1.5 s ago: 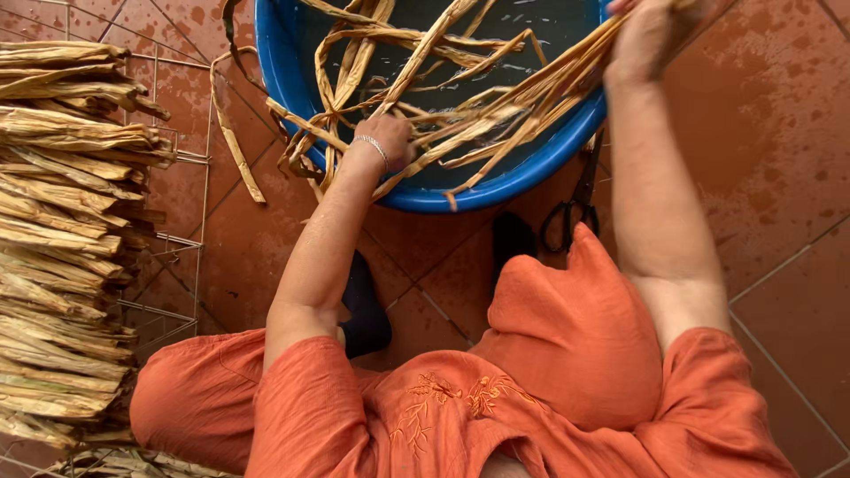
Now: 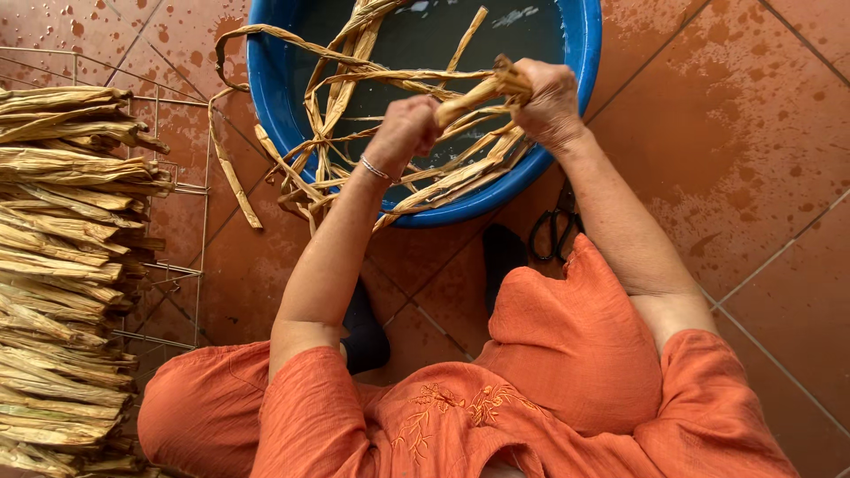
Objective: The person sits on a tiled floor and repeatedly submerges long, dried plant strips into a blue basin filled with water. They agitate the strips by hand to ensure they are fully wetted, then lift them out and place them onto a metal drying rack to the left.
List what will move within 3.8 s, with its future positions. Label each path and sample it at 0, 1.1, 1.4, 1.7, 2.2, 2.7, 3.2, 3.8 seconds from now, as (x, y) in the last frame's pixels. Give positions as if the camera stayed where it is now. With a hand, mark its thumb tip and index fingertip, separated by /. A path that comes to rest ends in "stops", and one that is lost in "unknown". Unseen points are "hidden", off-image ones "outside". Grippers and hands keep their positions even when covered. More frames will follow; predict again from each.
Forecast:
left hand: (433, 116)/(438, 118) (430, 91)/(421, 78) (459, 122)/(456, 118) (474, 131)/(474, 94) (466, 102)/(467, 100) (466, 105)/(469, 77) (463, 125)/(475, 132) (507, 57)/(512, 63)
right hand: (506, 77)/(508, 85) (482, 108)/(487, 102) (491, 94)/(498, 96) (485, 104)/(490, 97) (477, 100)/(481, 96) (529, 44)/(515, 43) (583, 8)/(571, 8) (522, 31)/(506, 37)

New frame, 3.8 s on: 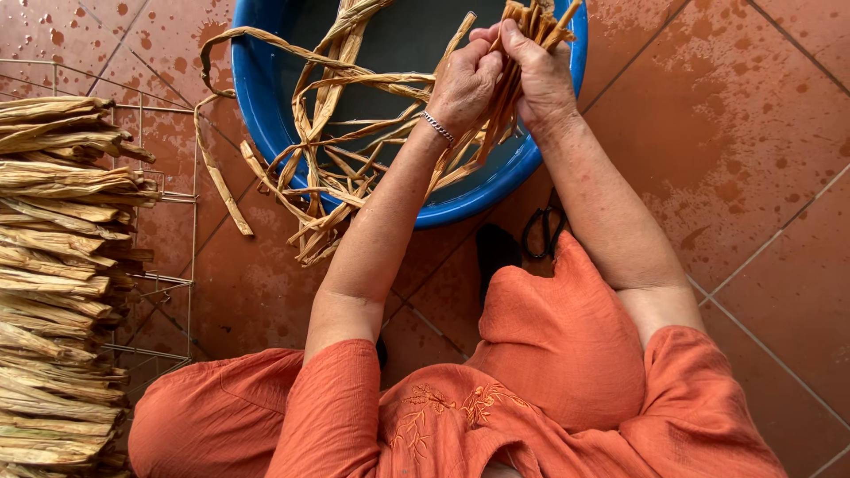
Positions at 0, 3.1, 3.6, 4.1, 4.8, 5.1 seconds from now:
bundle of long tan plant strips: (498, 113) hidden (445, 135) (498, 116) (501, 105) (502, 107)
long tan plant strip with thick end: (356, 73) (356, 73) (356, 73) (380, 38) (413, 112) (423, 110)
left hand: (496, 48)/(502, 54) (327, 162)/(328, 107) (424, 171)/(420, 146) (408, 76)/(426, 57) (466, 84)/(474, 85) (488, 72)/(496, 63)

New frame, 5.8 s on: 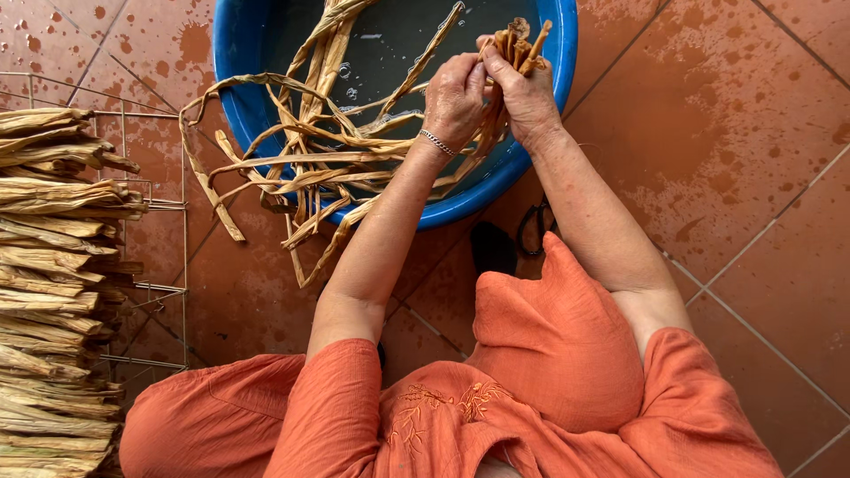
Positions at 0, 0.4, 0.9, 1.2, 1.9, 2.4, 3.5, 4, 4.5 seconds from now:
bundle of long tan plant strips: (489, 126) (484, 112) (478, 113) (485, 112) (482, 138) (481, 128) (479, 101) (473, 115) (470, 131)
left hand: (483, 66)/(484, 58) (507, 101)/(498, 108) (421, 176)/(423, 167) (388, 174)/(394, 160) (404, 76)/(404, 75) (473, 58)/(477, 69) (482, 160)/(474, 165) (436, 160)/(444, 178) (392, 162)/(411, 132)
right hand: (491, 55)/(485, 50) (551, 12)/(540, 23) unknown

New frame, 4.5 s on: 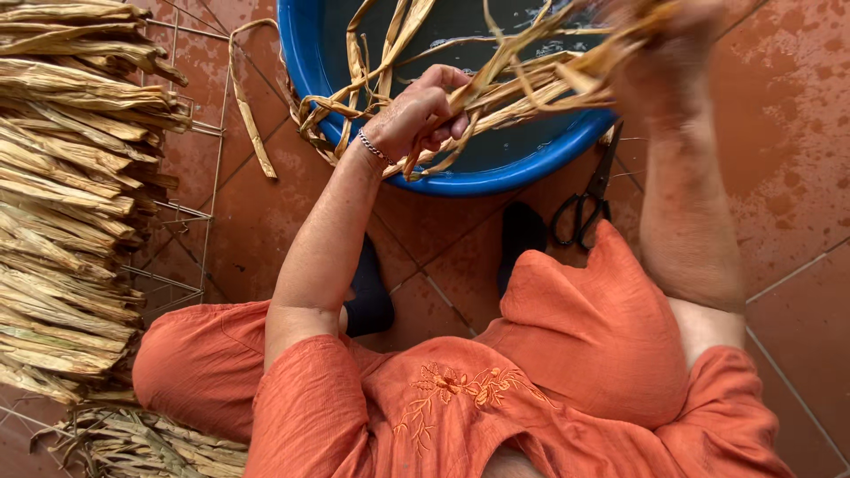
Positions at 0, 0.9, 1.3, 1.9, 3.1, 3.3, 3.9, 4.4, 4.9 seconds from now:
bundle of long tan plant strips: (531, 90) (517, 109) (523, 114) (515, 116) (528, 116) (515, 116) (504, 131) (521, 108) (552, 95)
thin tan plant strip: hidden (522, 21) (522, 21) (522, 21) (522, 21) (522, 21) (501, 6) (463, 27) hidden
left hand: (446, 111)/(468, 84) (456, 119)/(454, 126) (455, 108)/(454, 96) (478, 117)/(482, 91) (469, 156)/(488, 145) (441, 165)/(467, 134) (492, 41)/(497, 17) (456, 43)/(458, 43) (520, 60)/(522, 52)

